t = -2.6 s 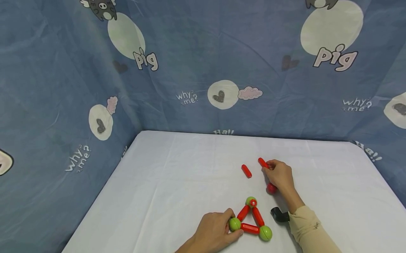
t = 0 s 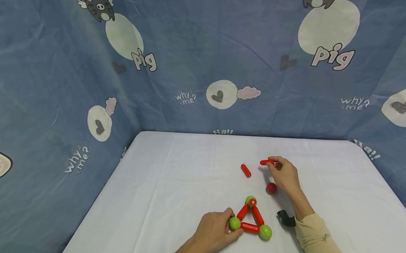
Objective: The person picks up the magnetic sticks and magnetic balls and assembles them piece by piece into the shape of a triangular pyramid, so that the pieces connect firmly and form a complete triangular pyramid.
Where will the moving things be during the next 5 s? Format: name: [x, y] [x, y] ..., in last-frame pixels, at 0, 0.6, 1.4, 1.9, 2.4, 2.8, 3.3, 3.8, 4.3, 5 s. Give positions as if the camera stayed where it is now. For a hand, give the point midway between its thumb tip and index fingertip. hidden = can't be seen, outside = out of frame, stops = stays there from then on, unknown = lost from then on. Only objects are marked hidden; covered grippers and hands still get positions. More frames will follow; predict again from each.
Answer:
red magnetic stick: [267, 162] [264, 163] [262, 163] [260, 164] [263, 167] [262, 170] [261, 172] [261, 176] [265, 182] [265, 193]
right hand: [262, 160] [260, 157] [258, 158] [256, 158] [257, 162] [257, 164] [255, 166] [255, 171] [257, 178] [256, 189]

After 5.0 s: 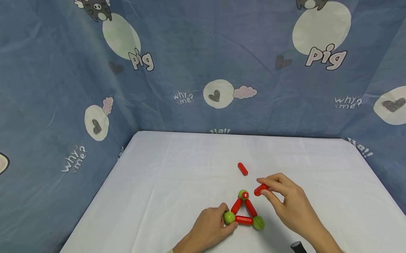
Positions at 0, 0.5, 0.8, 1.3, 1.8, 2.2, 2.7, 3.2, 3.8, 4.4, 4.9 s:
red magnetic stick: [261, 190] [260, 195] [259, 200] [260, 205] [260, 208] [259, 210] stops
right hand: [252, 186] [250, 192] [249, 197] [248, 203] [249, 207] [247, 211] [247, 213] stops

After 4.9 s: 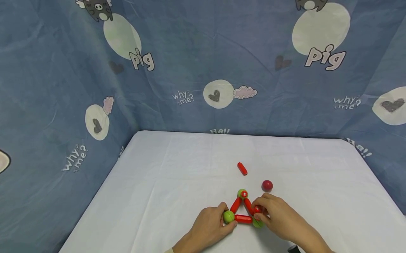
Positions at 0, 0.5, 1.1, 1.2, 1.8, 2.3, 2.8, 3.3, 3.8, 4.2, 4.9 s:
left hand: [226, 218] [226, 218] [226, 218] [226, 218] [226, 219] [222, 198] [222, 168] [228, 160] [234, 160] [236, 161] [235, 166]
right hand: [246, 213] [249, 212] [246, 222] stops

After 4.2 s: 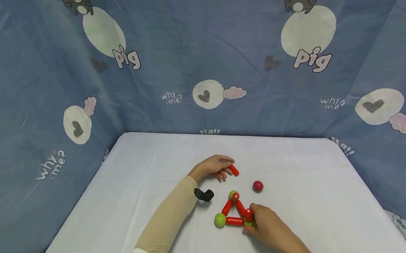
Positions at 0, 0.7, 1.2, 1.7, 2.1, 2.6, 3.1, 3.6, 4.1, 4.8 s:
red magnetic stick: [233, 169] [233, 170] [231, 170] [225, 170] [219, 173] [217, 184] [216, 189] [217, 191] [216, 195] [218, 201]
left hand: [226, 163] [226, 167] [222, 167] [217, 167] [211, 170] [208, 180] [207, 184] [208, 187] [210, 191] [215, 201]

